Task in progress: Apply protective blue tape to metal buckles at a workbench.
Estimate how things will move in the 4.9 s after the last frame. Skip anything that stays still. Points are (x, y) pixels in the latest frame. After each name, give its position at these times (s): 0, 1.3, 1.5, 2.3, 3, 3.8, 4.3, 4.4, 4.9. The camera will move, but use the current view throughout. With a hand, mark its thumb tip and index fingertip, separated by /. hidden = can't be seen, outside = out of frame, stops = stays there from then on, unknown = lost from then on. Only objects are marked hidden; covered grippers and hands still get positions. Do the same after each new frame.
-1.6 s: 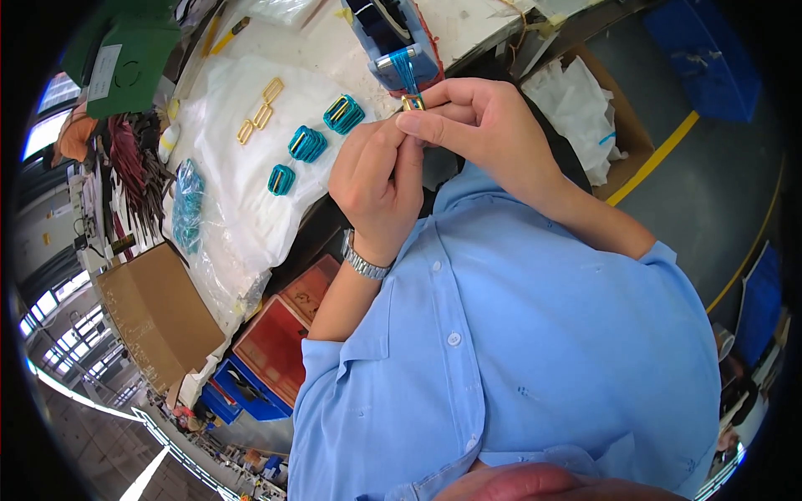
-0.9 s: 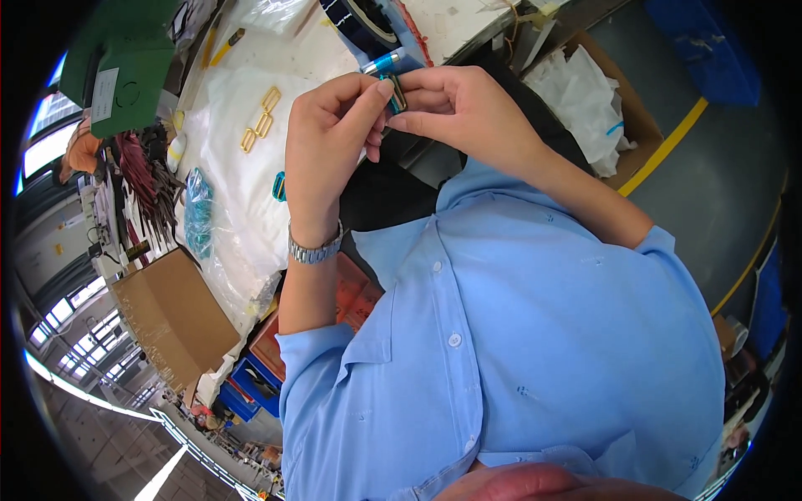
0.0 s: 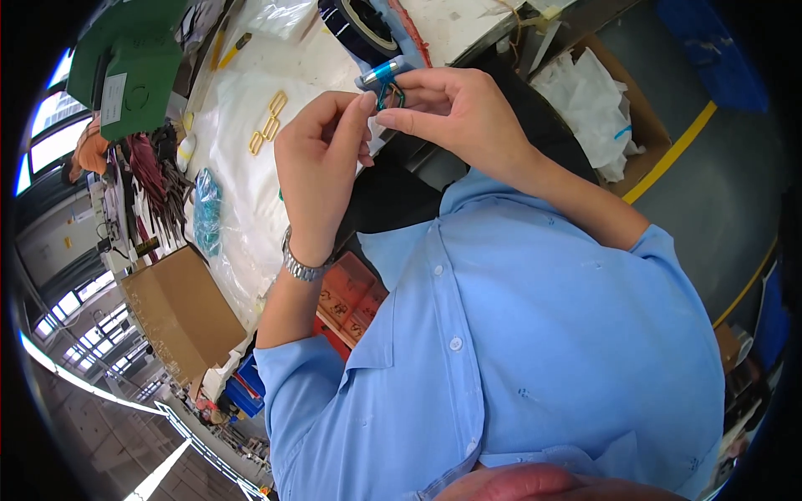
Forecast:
gold metal buckle: (390, 96) (317, 199) (275, 199) (283, 193) stops
gold metal buckle: (257, 143) (257, 143) (257, 143) (257, 143) (239, 135) (304, 57) (400, 147) (403, 150) (411, 143)
left hand: (371, 105)/(370, 107) (343, 199)/(320, 186) (291, 192)/(275, 187) (293, 184)/(278, 170) (239, 144)/(240, 141) (281, 70)/(297, 60) (392, 146)/(398, 147) (395, 147)/(401, 148) (403, 135)/(410, 140)
right hand: (386, 121)/(385, 95) (376, 183)/(362, 167) (381, 186)/(360, 163) (397, 194)/(389, 185) (398, 62)/(422, 51) (392, 75)/(393, 72) (425, 153)/(416, 159) (426, 155)/(416, 158) (421, 161)/(414, 161)

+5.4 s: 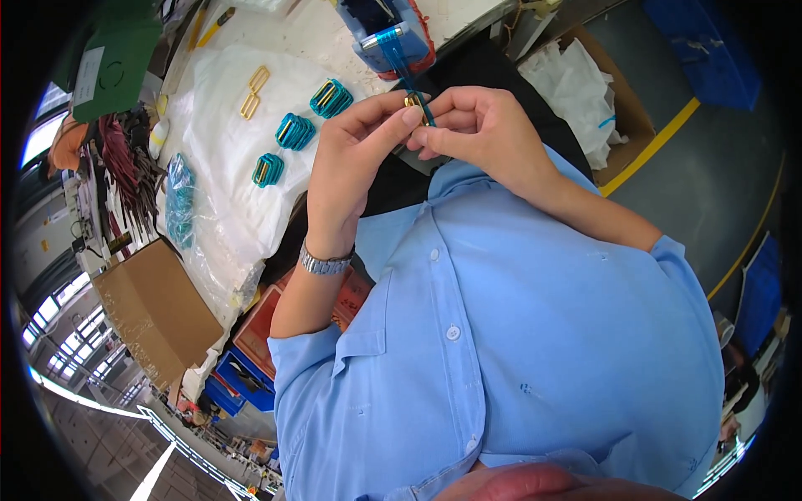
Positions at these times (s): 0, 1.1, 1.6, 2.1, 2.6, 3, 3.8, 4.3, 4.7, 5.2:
gold metal buckle: (417, 110) (410, 100) (412, 96) (408, 84) (407, 89) (399, 75) (396, 72) (394, 71) (394, 67) (405, 74)
left hand: (412, 110)/(417, 101) (389, 81)/(413, 92) (403, 76)/(418, 93) (406, 114)/(398, 100) (403, 107)/(399, 106) (392, 64)/(396, 86) (383, 60)/(374, 85) (379, 84)/(384, 95) (383, 71)/(382, 89) (391, 80)/(381, 98)
right hand: (420, 135)/(418, 128) (413, 128)/(395, 81) (415, 123)/(398, 68) (404, 108)/(396, 75) (409, 117)/(401, 102) (415, 109)/(401, 73) (388, 104)/(383, 72) (388, 98)/(388, 70) (386, 94)/(383, 68) (397, 94)/(399, 77)

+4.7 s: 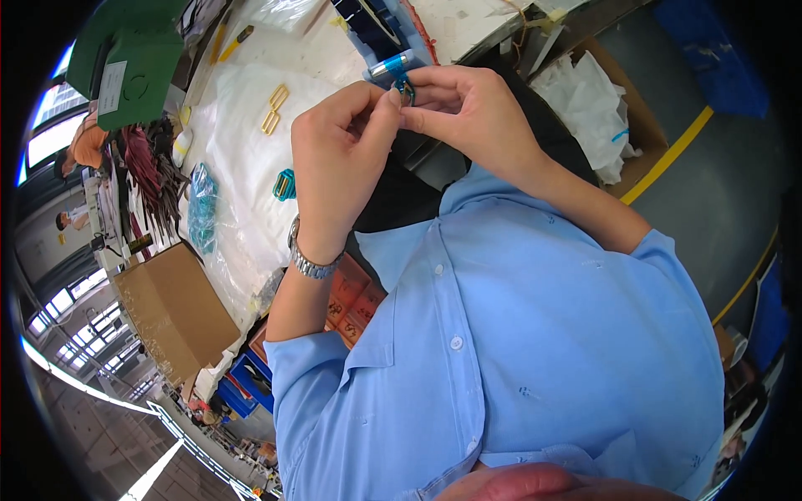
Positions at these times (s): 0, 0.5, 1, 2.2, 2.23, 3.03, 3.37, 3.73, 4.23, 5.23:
gold metal buckle: (402, 93) (413, 99) (430, 148) (383, 191) (380, 192) (278, 186) stops
gold metal buckle: (271, 121) (271, 121) (271, 121) (271, 121) (271, 121) (271, 121) (271, 121) (276, 117) (268, 95) (338, 89)
left hand: (393, 96)/(393, 112) (401, 103)/(393, 120) (422, 150)/(416, 164) (394, 201)/(376, 176) (390, 202)/(371, 177) (289, 187)/(275, 181) (282, 179)/(268, 170) (281, 130)/(278, 128) (264, 99)/(264, 98) (316, 96)/(333, 92)
right hand: (397, 117)/(395, 91) (407, 116)/(410, 100) (430, 170)/(428, 134) (387, 169)/(390, 176) (384, 169)/(387, 176) (402, 193)/(385, 183) (395, 184)/(385, 179) (414, 147)/(400, 147) (443, 49)/(445, 49) (415, 101)/(415, 105)

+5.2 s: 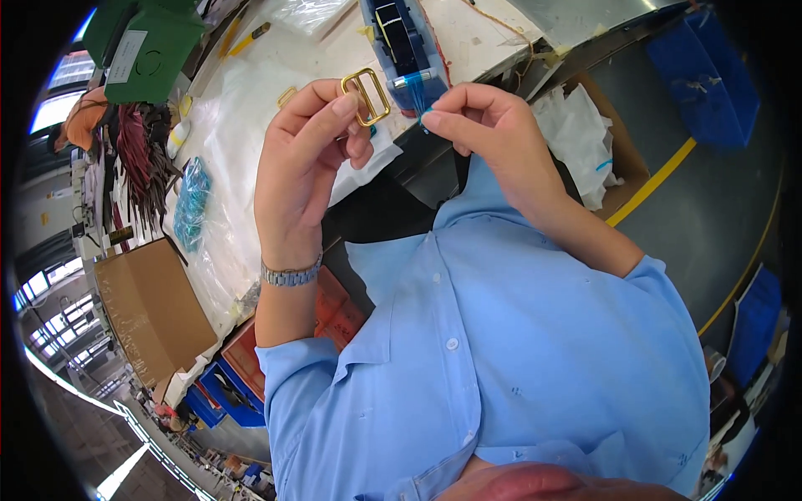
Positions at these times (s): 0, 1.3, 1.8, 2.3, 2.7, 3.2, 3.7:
gold metal buckle: (366, 96) (425, 125) (428, 128) (425, 130) (420, 125) (420, 117) (420, 115)
left hand: (342, 100)/(357, 99) (421, 128)/(421, 127) (420, 124)/(420, 118) (413, 124)/(422, 121) (399, 112)/(419, 123) (402, 99)/(418, 111) (404, 103)/(417, 113)
right hand: (431, 119)/(429, 123) (430, 146)/(429, 147) (433, 146)/(430, 144) (450, 147)/(430, 153) (430, 154)/(419, 113) (421, 138)/(406, 108) (419, 135)/(405, 108)

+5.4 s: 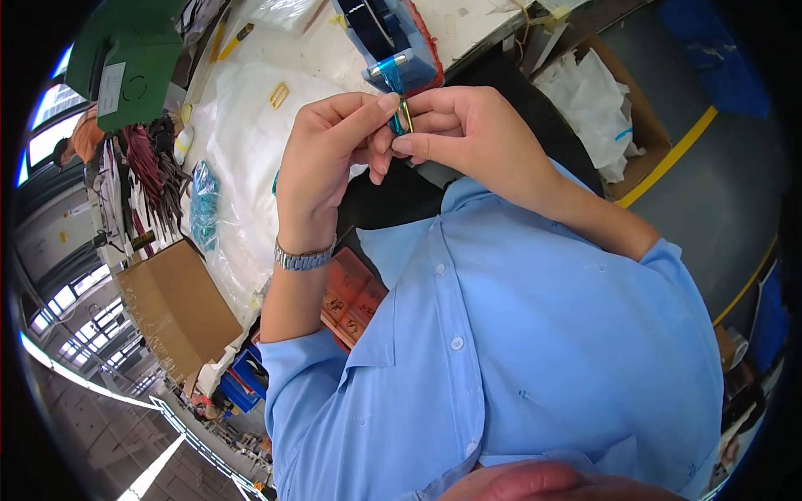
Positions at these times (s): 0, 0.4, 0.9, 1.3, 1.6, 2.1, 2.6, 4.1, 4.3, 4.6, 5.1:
gold metal buckle: (400, 118) (400, 98) (399, 101) (404, 89) (435, 147) (408, 176) (281, 187) hidden hidden hidden hidden
left hand: (386, 89)/(389, 123) (384, 79)/(381, 108) (391, 130)/(380, 85) (398, 116)/(400, 77) (433, 169)/(428, 135) (410, 195)/(396, 161) (293, 196)/(274, 181) unknown
right hand: (403, 143)/(397, 130) (397, 124)/(391, 95) (392, 125)/(391, 99) (394, 105)/(390, 94) (431, 151)/(427, 150) (418, 163)/(406, 157) (384, 185)/(367, 157) unknown

